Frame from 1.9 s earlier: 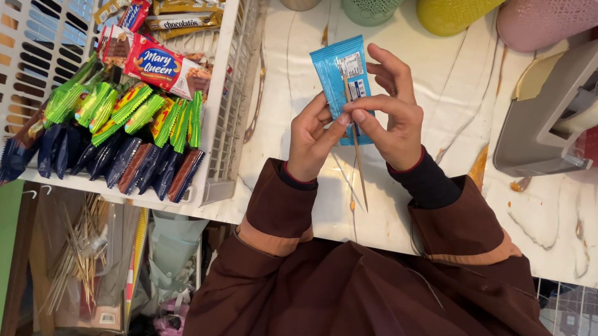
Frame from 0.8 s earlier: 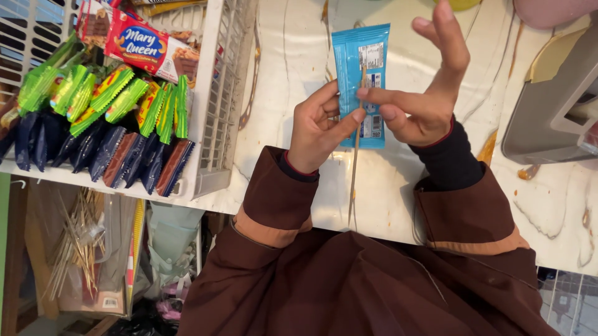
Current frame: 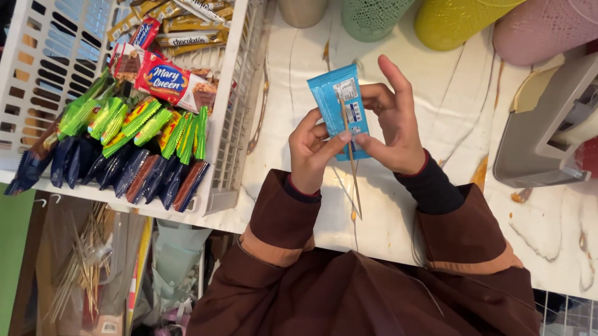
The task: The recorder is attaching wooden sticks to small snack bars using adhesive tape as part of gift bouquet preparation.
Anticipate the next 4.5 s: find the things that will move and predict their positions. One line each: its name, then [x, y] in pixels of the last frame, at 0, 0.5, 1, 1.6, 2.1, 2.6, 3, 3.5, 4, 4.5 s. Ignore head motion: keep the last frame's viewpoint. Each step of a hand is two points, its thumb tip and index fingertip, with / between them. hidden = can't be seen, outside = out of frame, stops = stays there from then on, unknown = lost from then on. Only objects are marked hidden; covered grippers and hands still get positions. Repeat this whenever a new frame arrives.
blue cookie packet with wooden stick: [340, 110] [339, 121] [339, 129] [334, 109] hidden outside outside outside outside outside
left hand: [345, 133]/[342, 108] [340, 129]/[341, 121] [332, 127]/[336, 131] [334, 131]/[318, 93] [326, 122]/[328, 103] [326, 119]/[328, 107] stops
right hand: [358, 138]/[386, 61] [347, 133]/[383, 86] [346, 125]/[371, 88] [346, 122]/[344, 105] unknown

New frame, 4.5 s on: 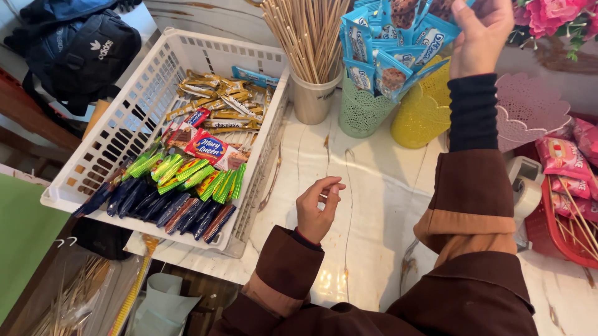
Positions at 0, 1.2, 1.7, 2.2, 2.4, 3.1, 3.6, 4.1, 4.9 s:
blue cookie packet: [255, 77] [255, 77] [263, 68] [260, 77] [240, 71] [331, 171] [330, 165] [330, 161] [319, 167]
left hand: [336, 187]/[338, 179] [304, 188]/[291, 175] [296, 187]/[291, 171] [297, 183]/[297, 172] [296, 181]/[298, 170] [317, 177]/[321, 158] [328, 180]/[314, 157] [325, 180]/[327, 164] [320, 177]/[318, 169]
right hand: [458, 5]/outside [265, 96]/[262, 88] [280, 89]/[280, 79] [275, 97]/[280, 87] [264, 95]/[265, 84] [353, 175]/[344, 166] [339, 179]/[339, 159] [340, 177]/[338, 160] [344, 139]/[341, 130]

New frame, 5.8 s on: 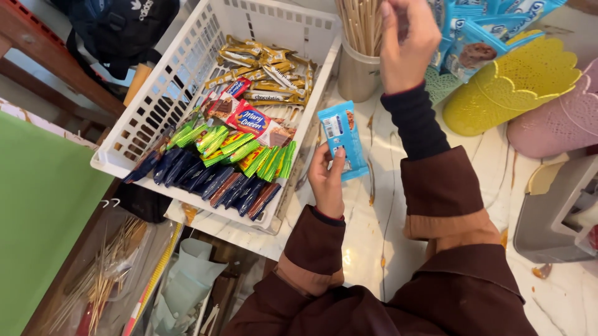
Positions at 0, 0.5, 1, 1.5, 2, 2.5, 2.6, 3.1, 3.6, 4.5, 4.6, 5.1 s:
blue cookie packet: [343, 141] [349, 141] [363, 141] [365, 144] [367, 146] [368, 148] [368, 148] [371, 149] [404, 167] [412, 176] stops
wooden stick: hidden hidden [369, 178] [372, 171] [373, 177] [373, 187] [374, 187] [377, 190] [400, 206] [408, 211] stops
left hand: [341, 152]/[339, 142] [346, 154]/[345, 139] [363, 163]/[356, 138] [372, 172]/[360, 141] [371, 171]/[360, 141] [370, 171]/[361, 143] [370, 172]/[362, 143] [372, 173]/[365, 145] [402, 195]/[400, 167] [410, 199]/[407, 170] stops
right hand: [388, 7]/[392, 9] [395, 150]/[392, 142] [373, 157]/[374, 151] [374, 155]/[379, 149] [374, 161]/[389, 122] [376, 160]/[384, 121] [375, 161]/[384, 119] [376, 163]/[384, 124] [494, 185]/[507, 164] [596, 251]/[585, 244] [597, 252]/[589, 245] [597, 261]/[592, 249]

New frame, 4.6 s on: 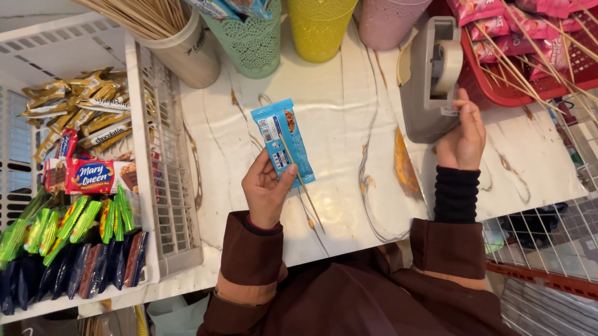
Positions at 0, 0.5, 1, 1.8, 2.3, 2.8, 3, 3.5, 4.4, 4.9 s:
blue cookie packet: [283, 143] [282, 144] [279, 145] [276, 145] [277, 145] [264, 147] [263, 147] [262, 147] [252, 144] [265, 152]
wooden stick: [300, 177] [298, 177] [297, 180] [295, 180] [296, 183] [286, 187] [286, 188] [285, 186] [277, 183] [281, 188]
left hand: [294, 167]/[278, 140] [293, 169]/[278, 142] [291, 169]/[275, 141] [288, 169]/[272, 142] [287, 170]/[269, 143] [278, 170]/[257, 142] [277, 171]/[257, 143] [273, 179]/[254, 144] [265, 167]/[250, 143] [268, 170]/[259, 152]
right hand: [467, 106]/[459, 103] [468, 115]/[461, 107] [448, 118]/[447, 128] [447, 125]/[447, 126] [407, 147]/[400, 146] [289, 157]/[278, 160] [287, 155]/[275, 158] [285, 160]/[274, 158] [271, 168]/[262, 138] [275, 165]/[282, 114]

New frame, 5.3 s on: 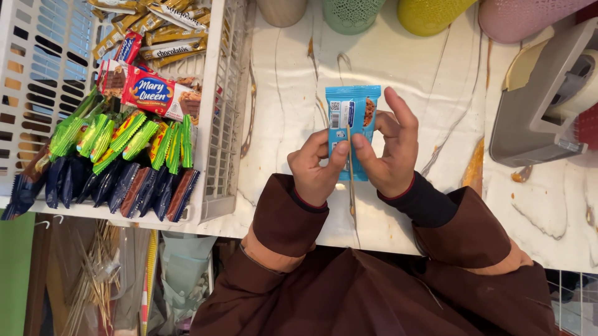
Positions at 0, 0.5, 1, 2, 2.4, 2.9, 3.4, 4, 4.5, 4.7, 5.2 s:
blue cookie packet: [351, 131] [341, 112] [353, 92] [353, 99] outside outside hidden hidden hidden hidden hidden
wooden stick: [351, 177] [357, 160] [355, 163] [351, 170] hidden hidden hidden hidden hidden hidden hidden
red Mary Queen chocolate packet: [149, 91] [149, 91] [149, 91] [149, 91] [149, 91] [149, 91] [149, 91] [149, 91] [149, 91] [162, 93] [156, 96]
left hand: [343, 143]/[340, 130] [344, 143]/[337, 112] [326, 163]/[338, 112] [346, 143]/[337, 113] [325, 129]/[320, 95] [324, 120]/[321, 93] [322, 120]/[319, 93] [280, 134]/[258, 116] [276, 169]/[253, 142] [278, 170]/[256, 142] [282, 164]/[265, 140]
right hand: [354, 139]/[391, 91] [358, 125]/[392, 85] [358, 130]/[372, 105] [361, 128]/[359, 109] outside outside outside [264, 0]/outside [171, 77]/[161, 58] [177, 91]/[180, 73] [183, 102]/[184, 81]

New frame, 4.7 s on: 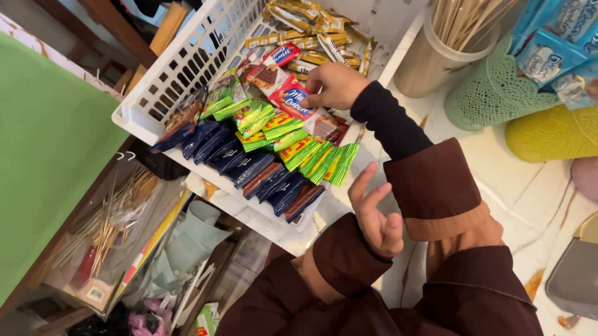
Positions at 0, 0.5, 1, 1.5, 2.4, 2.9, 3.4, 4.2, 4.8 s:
red Mary Queen chocolate packet: [295, 102] [295, 104] [404, 106] [445, 160] [449, 159] [409, 141] [408, 142] [403, 138] [433, 143]
wooden stick: hidden hidden hidden hidden hidden hidden hidden [495, 175] [423, 194]
left hand: [393, 215]/[381, 183] [400, 212]/[392, 185] [401, 202]/[384, 177] [417, 175]/[408, 151] [415, 185]/[414, 155] [399, 166]/[389, 143] [394, 163]/[386, 141] [392, 159]/[384, 137] [415, 178]/[404, 144]
right hand: [304, 105]/[311, 93] [307, 117]/[316, 101] [401, 119]/[409, 93] [441, 173]/[443, 153] [447, 175]/[462, 144] [428, 117]/[427, 98] [431, 29]/[440, 28] [511, 157]/[518, 154] [431, 175]/[433, 171]

